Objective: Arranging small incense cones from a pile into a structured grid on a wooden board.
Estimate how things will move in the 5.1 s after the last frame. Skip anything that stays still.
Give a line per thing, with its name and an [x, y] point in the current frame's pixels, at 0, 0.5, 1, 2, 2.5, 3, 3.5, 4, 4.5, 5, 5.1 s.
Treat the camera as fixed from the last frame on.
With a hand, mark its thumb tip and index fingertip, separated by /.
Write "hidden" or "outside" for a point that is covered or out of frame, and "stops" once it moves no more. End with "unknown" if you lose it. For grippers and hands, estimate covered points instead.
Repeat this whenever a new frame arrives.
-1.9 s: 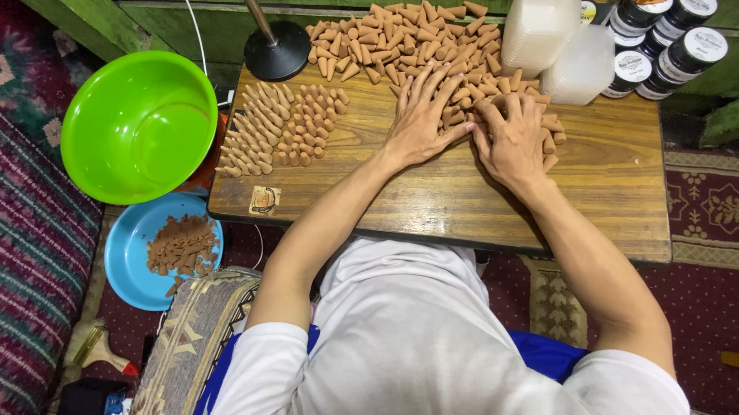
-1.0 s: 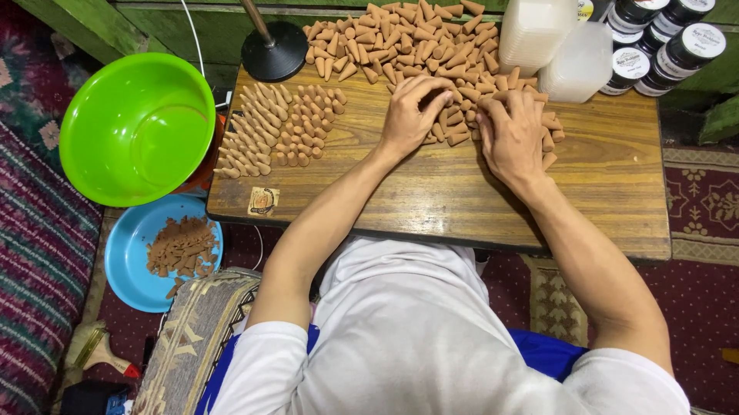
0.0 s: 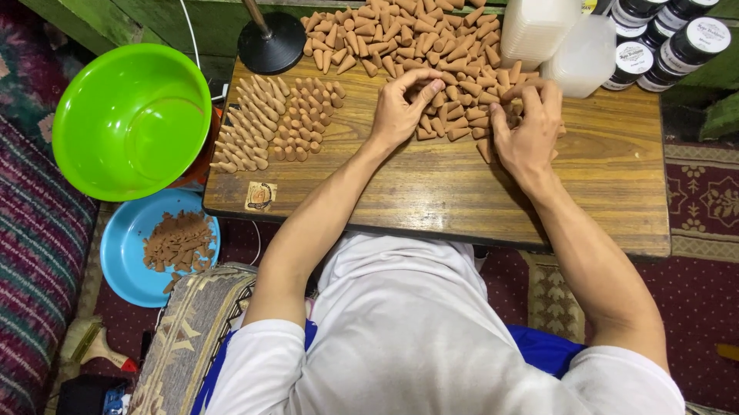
left hand: [437, 88]/[441, 75] [450, 102]/[449, 77] [460, 106]/[423, 51] [461, 124]/[451, 68] [406, 66]/[356, 35] [408, 76]/[376, 45] [415, 76]/[389, 52] [409, 81]/[389, 53] [401, 78]/[380, 54] [378, 90]/[380, 60] [377, 91]/[379, 61]
right hand: [496, 103]/[508, 100] [469, 119]/[487, 106] [464, 120]/[481, 104] [475, 116]/[486, 105] [424, 71]/[431, 38] [406, 51]/[416, 35] [449, 27]/[455, 23] [429, 38]/[444, 32] [452, 40]/[448, 32] [460, 29]/[452, 12] [464, 31]/[453, 14]

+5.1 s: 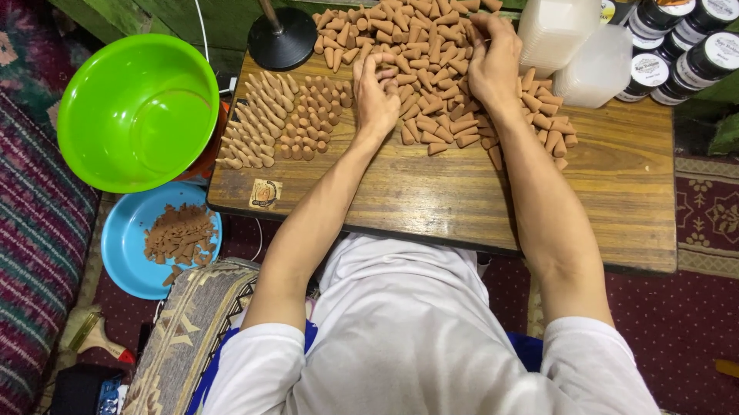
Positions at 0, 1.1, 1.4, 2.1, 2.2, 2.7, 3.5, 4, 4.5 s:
small brown incense cone: hidden hidden hidden hidden hidden hidden [339, 78] [334, 92] [337, 102]
left hand: [388, 92]/[392, 62] [402, 87]/[387, 53] [408, 89]/[387, 51] [408, 91]/[407, 59] [408, 94]/[409, 57] [427, 91]/[409, 55] [334, 76]/[337, 69] [330, 96]/[330, 88] [334, 112]/[335, 98]
right hand: [480, 35]/[470, 17] [462, 43]/[466, 21] [440, 46]/[449, 34] [424, 62]/[434, 50] [425, 64]/[432, 52] [437, 46]/[447, 44] [342, 86]/[341, 69] [335, 93]/[333, 89] [340, 104]/[341, 99]

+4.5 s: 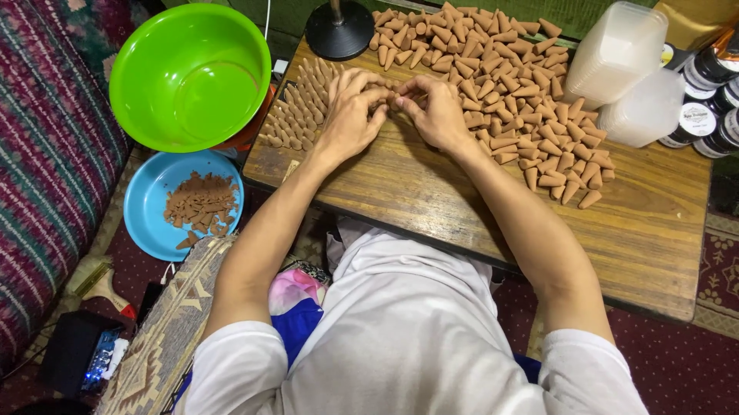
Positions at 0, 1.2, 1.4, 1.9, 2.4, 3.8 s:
left hand: [386, 108]/[390, 95] [382, 119]/[382, 105] [385, 118]/[383, 104] [385, 112]/[384, 96] [442, 112]/[443, 73] [450, 87]/[446, 75]
right hand: [394, 101]/[396, 96] [396, 113]/[394, 102] [399, 111]/[396, 105] [424, 98]/[417, 94] [459, 80]/[460, 78] [502, 62]/[507, 62]

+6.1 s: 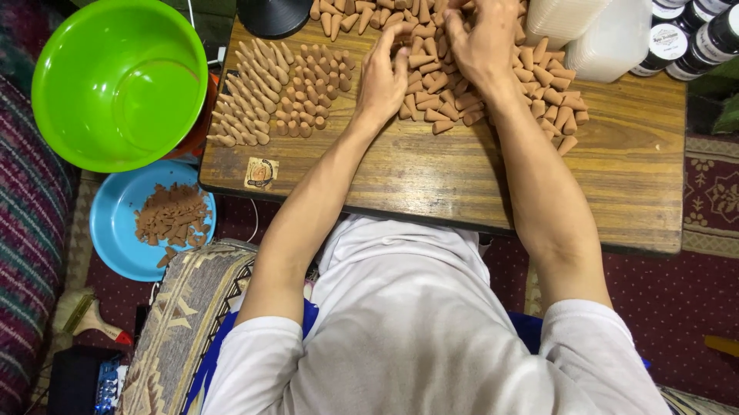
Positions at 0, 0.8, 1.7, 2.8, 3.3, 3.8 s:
small brown incense cone: hidden hidden [412, 33] [345, 93] [340, 94] [338, 91]
left hand: [403, 53]/[410, 29] [402, 63]/[406, 47] [408, 40]/[408, 27] [340, 96]/[343, 83] [333, 99]/[333, 91] [334, 102]/[332, 89]
right hand: [439, 11]/[452, 13] [426, 40]/[427, 36] [416, 29]/[416, 18] [348, 108]/[348, 90] [345, 106]/[349, 95] [345, 103]/[348, 96]

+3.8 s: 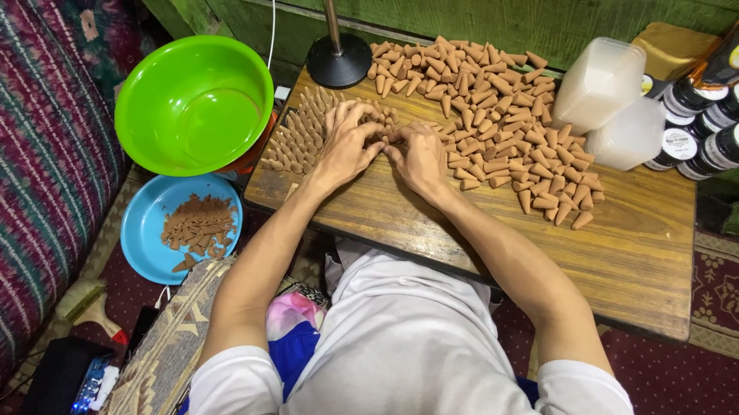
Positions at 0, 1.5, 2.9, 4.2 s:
left hand: [380, 146]/[381, 135] [384, 145]/[379, 138] [433, 165]/[432, 131] [470, 183]/[463, 145]
right hand: [389, 150]/[392, 144] [390, 150]/[393, 144] [435, 153]/[441, 142] [461, 177]/[464, 150]

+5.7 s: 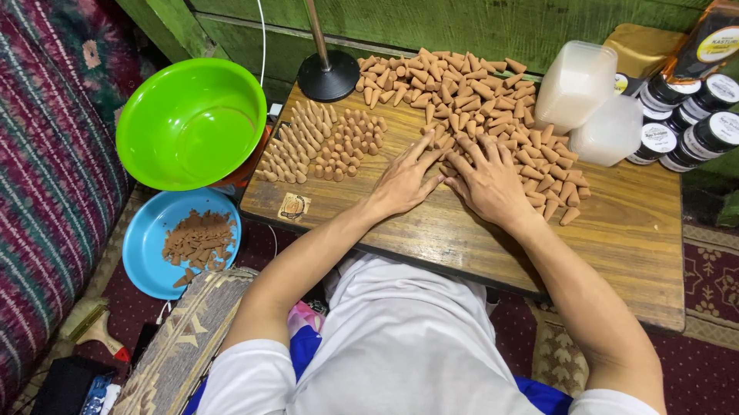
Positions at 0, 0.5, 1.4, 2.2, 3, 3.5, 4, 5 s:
left hand: [444, 180]/[446, 152] [444, 181]/[444, 154] [438, 175]/[443, 162] [441, 174]/[446, 165] [447, 182]/[453, 175] [367, 368]/[466, 407] outside [397, 400]/[427, 377]
right hand: [447, 180]/[452, 155] [448, 181]/[451, 155] [455, 177]/[456, 158] [459, 171]/[469, 164] [474, 159]/[473, 156] [468, 164]/[466, 156] [467, 167]/[466, 162] [467, 168]/[465, 152]

